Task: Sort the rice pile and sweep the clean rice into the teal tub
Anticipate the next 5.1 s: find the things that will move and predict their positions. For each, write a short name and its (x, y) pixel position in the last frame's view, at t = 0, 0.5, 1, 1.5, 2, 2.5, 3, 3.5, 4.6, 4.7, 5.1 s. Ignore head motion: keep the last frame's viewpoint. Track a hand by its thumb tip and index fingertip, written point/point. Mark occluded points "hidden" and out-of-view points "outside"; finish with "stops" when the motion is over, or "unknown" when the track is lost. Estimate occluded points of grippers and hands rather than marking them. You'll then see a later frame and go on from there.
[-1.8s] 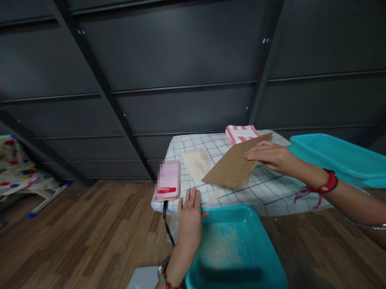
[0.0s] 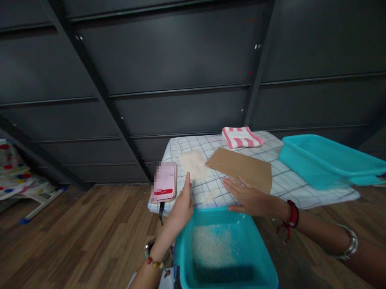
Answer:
brown cardboard sheet: (241, 169) (241, 169) (241, 169) (241, 169) (240, 165) (239, 164) (233, 166) (226, 169) (254, 170) (252, 175) (250, 176)
left hand: (187, 198)/(186, 174) (193, 195)/(200, 172) (190, 195)/(191, 183) (186, 209)/(190, 194) stops
right hand: (227, 210)/(220, 185) (228, 207)/(218, 184) (227, 209)/(220, 186) (226, 210)/(219, 186) (235, 174)/(234, 171) (234, 173)/(234, 179) unknown

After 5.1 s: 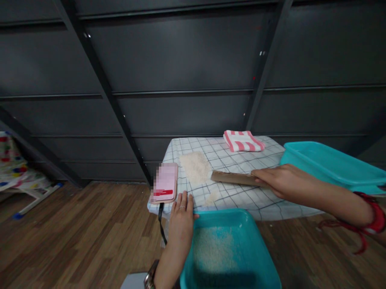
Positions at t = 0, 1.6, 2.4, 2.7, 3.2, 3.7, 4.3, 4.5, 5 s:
brown cardboard sheet: (253, 180) (253, 170) (239, 158) (240, 150) (234, 152) (232, 150) (235, 157) (239, 151) (239, 155)
right hand: (268, 180)/(255, 182) (268, 170)/(253, 170) (241, 156)/(236, 156) (238, 146)/(234, 146) (231, 146)/(228, 147) (229, 145)/(227, 146) (235, 149)/(232, 151) (239, 145)/(235, 147) (238, 148)/(236, 150)

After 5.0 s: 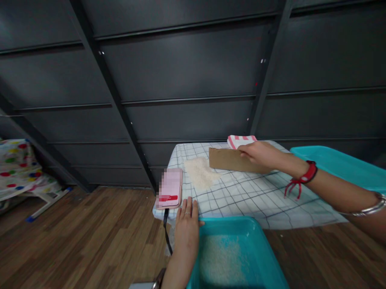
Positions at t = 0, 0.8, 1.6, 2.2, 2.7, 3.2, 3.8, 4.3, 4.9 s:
brown cardboard sheet: (243, 161) (231, 149) (240, 158) (244, 167) (248, 171) (251, 174) (251, 179) (255, 186) (266, 185)
right hand: (242, 154)/(240, 156) (229, 145)/(226, 145) (236, 152)/(235, 155) (245, 160)/(241, 161) (248, 165)/(247, 168) (252, 170)/(249, 172) (254, 172)/(253, 176) (258, 183)/(256, 189) (272, 181)/(268, 186)

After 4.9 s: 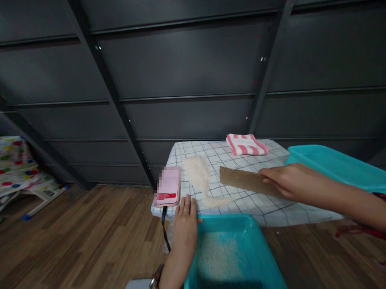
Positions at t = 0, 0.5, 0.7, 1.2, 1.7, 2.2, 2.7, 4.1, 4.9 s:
brown cardboard sheet: (264, 183) (265, 188) (265, 190) (266, 195) (259, 185) (261, 172) (257, 183) (248, 189) (239, 191)

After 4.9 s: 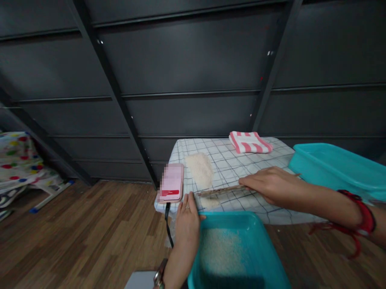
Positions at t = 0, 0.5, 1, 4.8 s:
brown cardboard sheet: (244, 189) (245, 190) (245, 187) (242, 199)
right hand: (259, 181)/(244, 188) (260, 183)/(246, 191) (263, 181)/(245, 187) (255, 207)/(258, 215)

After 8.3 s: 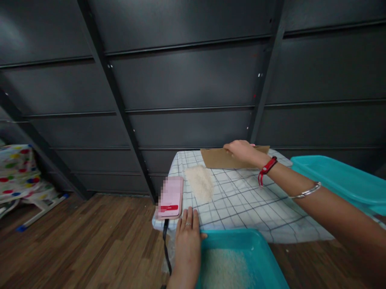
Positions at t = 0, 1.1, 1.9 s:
brown cardboard sheet: (234, 158) (245, 177) (249, 180)
right hand: (228, 151)/(226, 152) (244, 170)/(240, 171) (254, 176)/(246, 177)

